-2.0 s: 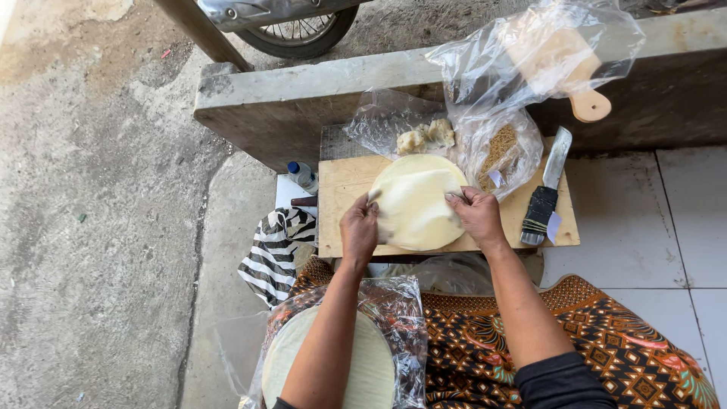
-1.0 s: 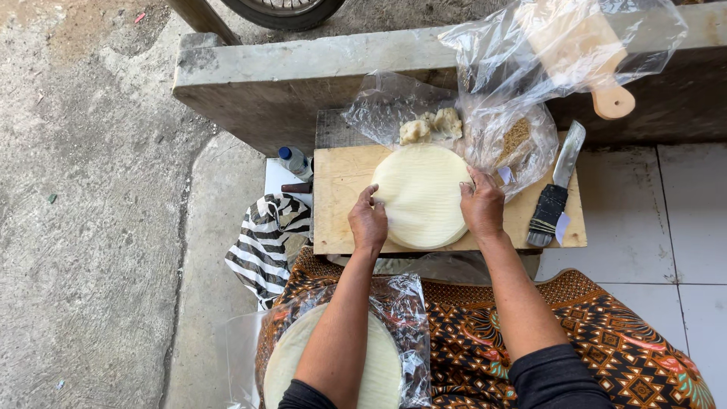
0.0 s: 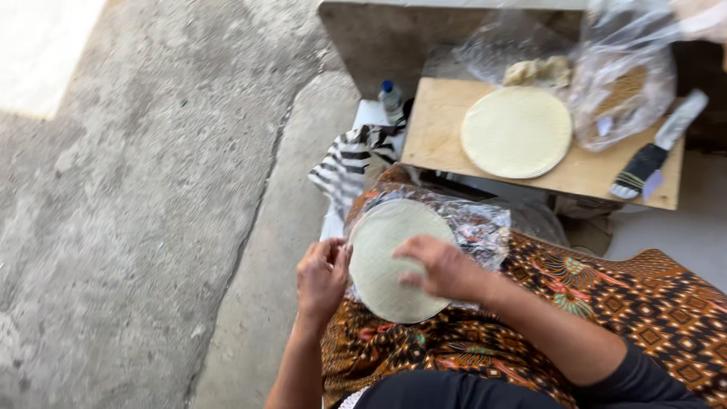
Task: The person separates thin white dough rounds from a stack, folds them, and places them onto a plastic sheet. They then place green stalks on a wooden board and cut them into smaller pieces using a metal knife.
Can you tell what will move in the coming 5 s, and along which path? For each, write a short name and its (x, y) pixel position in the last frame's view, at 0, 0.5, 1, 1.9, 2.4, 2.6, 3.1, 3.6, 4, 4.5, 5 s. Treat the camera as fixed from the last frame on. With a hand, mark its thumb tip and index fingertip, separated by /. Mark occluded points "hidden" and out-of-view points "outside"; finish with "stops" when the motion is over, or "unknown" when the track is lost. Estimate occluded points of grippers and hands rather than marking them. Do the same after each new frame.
thin white dough round: (402, 260) (390, 265) (390, 261) (391, 263) (393, 264) (393, 264) (394, 266) (396, 266) (397, 279) (389, 269) (401, 290)
thin white dough round: hidden hidden hidden hidden hidden hidden hidden hidden (357, 290) (352, 288) (365, 308)
left hand: (349, 246)/(343, 241) (346, 297)/(348, 299) (360, 302)/(367, 303) (365, 302)/(370, 304) (367, 303)/(373, 306) (367, 303)/(373, 305) (374, 299)/(370, 309) (376, 303)/(367, 300) (361, 297)/(356, 284) (343, 287)/(343, 278) (346, 291)/(345, 295)
right hand: (403, 283)/(398, 256) (378, 313)/(376, 294) (369, 319)/(369, 302) (375, 311)/(375, 303) (383, 302)/(378, 298) (377, 308)/(378, 302) (384, 301)/(381, 298) (377, 306)/(378, 277) (388, 286)/(382, 287) (413, 263)/(400, 253) (404, 265)/(394, 263)

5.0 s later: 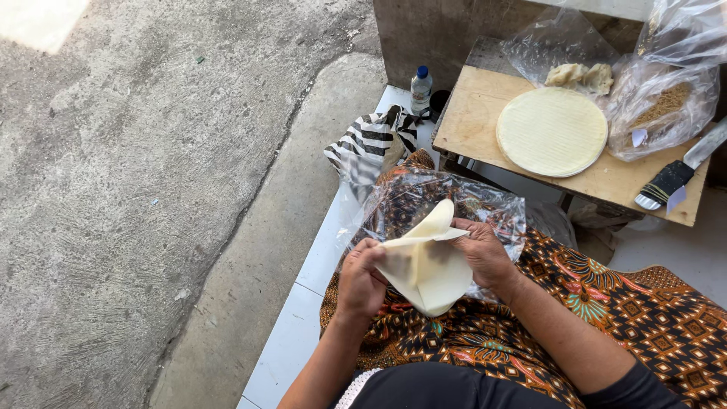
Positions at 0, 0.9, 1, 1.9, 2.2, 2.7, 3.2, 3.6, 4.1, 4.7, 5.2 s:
thin white dough round: (437, 256) (466, 187) (475, 195) (552, 126) (546, 132) (547, 129) (575, 108) hidden hidden hidden hidden
thin white dough round: (401, 267) (365, 216) (374, 221) (404, 241) (404, 238) (417, 214) (544, 137) (547, 136) (542, 140) (552, 138) (551, 141)
left hand: (383, 248)/(381, 252) (326, 233)/(333, 239) (331, 235)/(338, 240) (392, 257)/(393, 245) (394, 255)/(393, 244) (402, 223)/(400, 207) (533, 98)/(530, 99) (511, 131)/(498, 109) (511, 133)/(497, 130) (501, 136)/(495, 143) (505, 161)/(499, 170)
right hand: (443, 232)/(431, 230) (508, 196)/(496, 198) (520, 188)/(511, 185) (538, 159)/(539, 150) (534, 166)/(535, 151) (535, 172)/(540, 153) (576, 140)/(561, 139) (592, 138)/(608, 116) (589, 140)/(597, 119) (526, 156)/(546, 128) (534, 173)/(536, 163)

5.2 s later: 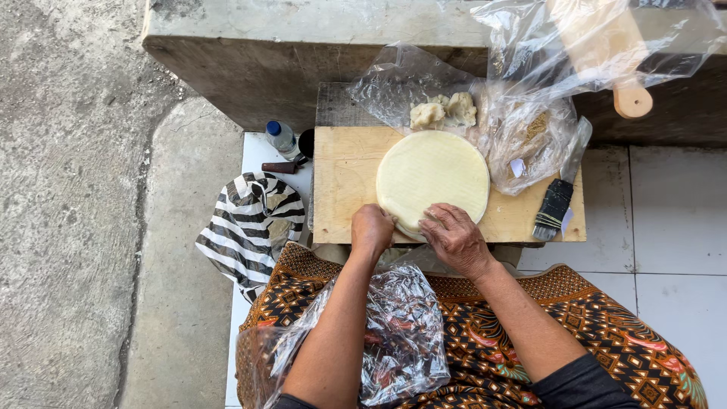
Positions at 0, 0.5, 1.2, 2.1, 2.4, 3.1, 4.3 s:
left hand: (393, 214)/(390, 225) (392, 206)/(383, 212) (397, 207)/(387, 210) (397, 208)/(386, 211) (396, 206)/(386, 212) (389, 202)/(382, 206) (400, 207)/(395, 207)
right hand: (425, 232)/(424, 221) (429, 237)/(430, 231) (473, 158)/(474, 150) (468, 161)/(475, 148) (471, 157)/(478, 151) (475, 156)/(479, 146) (420, 232)/(424, 226)

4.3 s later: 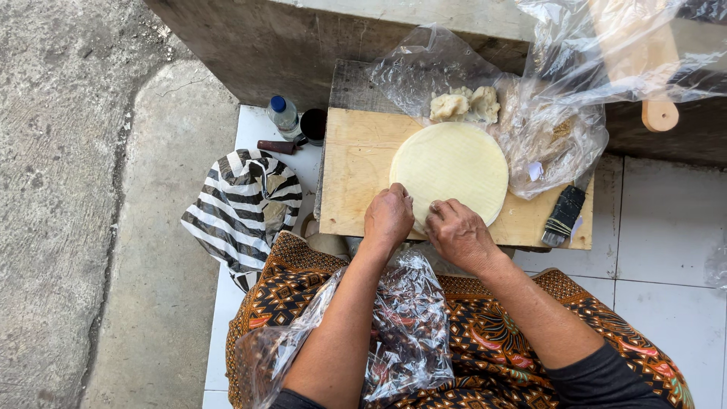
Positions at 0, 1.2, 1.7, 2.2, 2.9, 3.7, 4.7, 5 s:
clear plastic sheet: (373, 333) (373, 333) (368, 324) (437, 353) (638, 225) (553, 230) (515, 231) (546, 239)
clear plastic bag: hidden hidden hidden hidden (581, 197) (539, 201) (529, 205) (546, 219)
left hand: (410, 197)/(404, 197) (418, 214)/(427, 190) (407, 180)/(409, 164) (449, 336)/(438, 307) (476, 269)/(472, 262) (504, 244)/(500, 241) (483, 249)/(457, 224) (497, 219)/(497, 214)
right hand: (431, 225)/(435, 220) (444, 203)/(454, 166) (443, 294)/(440, 292) (527, 289)/(531, 282) (641, 237)/(647, 221) (547, 241)/(551, 233) (512, 243)/(515, 237) (535, 247)/(541, 243)

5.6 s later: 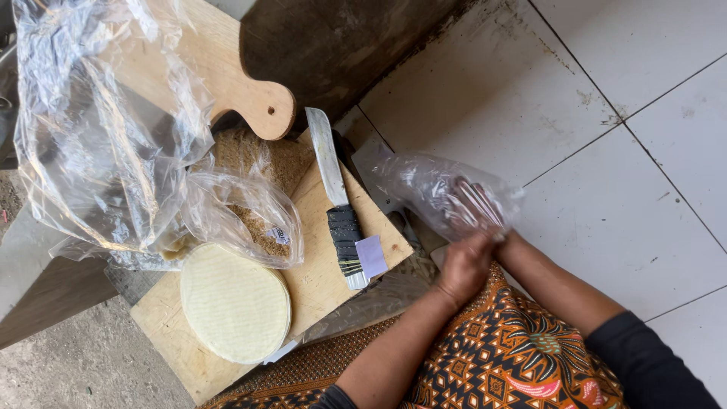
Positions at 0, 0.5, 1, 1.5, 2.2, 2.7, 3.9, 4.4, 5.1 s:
stack of round dough wrappers: (235, 302) (235, 302) (235, 302) (235, 302) (235, 302) (235, 302) (235, 302) (260, 303) (282, 278)
thin white dough round: (235, 302) (235, 302) (235, 302) (235, 302) (235, 302) (235, 302) (235, 302) (260, 303) (282, 278)
clear plastic sheet: (460, 195) (440, 164) (435, 161) (482, 159) hidden hidden hidden hidden hidden
clear plastic bag: (443, 195) (457, 176) (436, 176) (407, 267) stops
knife with black wrapped handle: (340, 203) (340, 203) (340, 203) (340, 203) (340, 203) (340, 203) (340, 203) (367, 197) (375, 180)
plastic bag with dough scraps: (363, 307) (363, 307) (363, 307) (363, 307) (392, 312) (355, 356) hidden (309, 383) (309, 383)
left hand: (492, 242)/(504, 228) (473, 244)/(476, 223) (410, 392)/(406, 375) outside/(411, 387) (445, 372)/(433, 352) (477, 398)/(479, 367) (309, 306)/(314, 297) (294, 302)/(287, 306) (291, 297)/(282, 299)
right hand: (446, 217)/(445, 206) (434, 168)/(432, 148) (436, 189)/(428, 173) (505, 204)/(508, 207) (410, 295)/(406, 282) (370, 337)/(379, 330) (387, 223)/(389, 196) (396, 224)/(398, 208) (351, 247)/(364, 233)

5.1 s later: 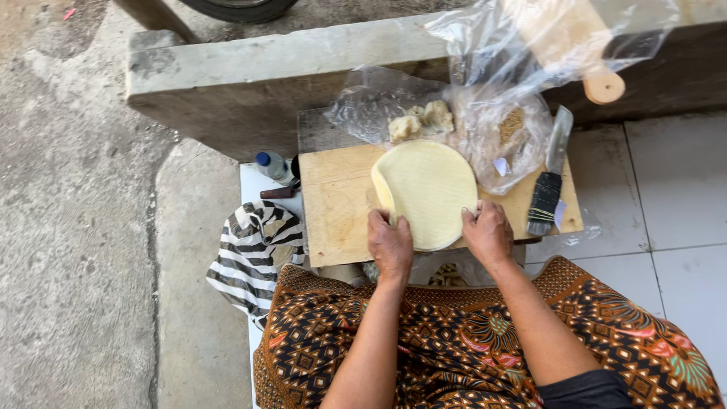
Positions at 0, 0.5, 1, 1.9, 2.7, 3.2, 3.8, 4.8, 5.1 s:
stack of round dough wrappers: (425, 195) (427, 195) (392, 204) (382, 209) stops
thin white dough round: (425, 195) (427, 195) (392, 204) (382, 209) stops
knife with black wrapped handle: (551, 173) (551, 173) (551, 173) (560, 171) (544, 193) (390, 219) (386, 212) (376, 203) (378, 204)
left hand: (403, 218)/(388, 217) (401, 214)/(394, 217) (357, 220)/(352, 221) (419, 233)/(386, 201) (432, 237)/(417, 207) (368, 221)/(369, 213) (323, 221)/(305, 205) (355, 214)/(365, 170) (352, 216)/(363, 167)
right hand: (464, 213)/(476, 211) (465, 214)/(481, 208) (450, 218)/(460, 212) (538, 200)/(574, 188) (526, 226)/(548, 196) (402, 237)/(396, 208) (400, 234)/(393, 203) (399, 235)/(385, 200) (400, 235)/(386, 200)

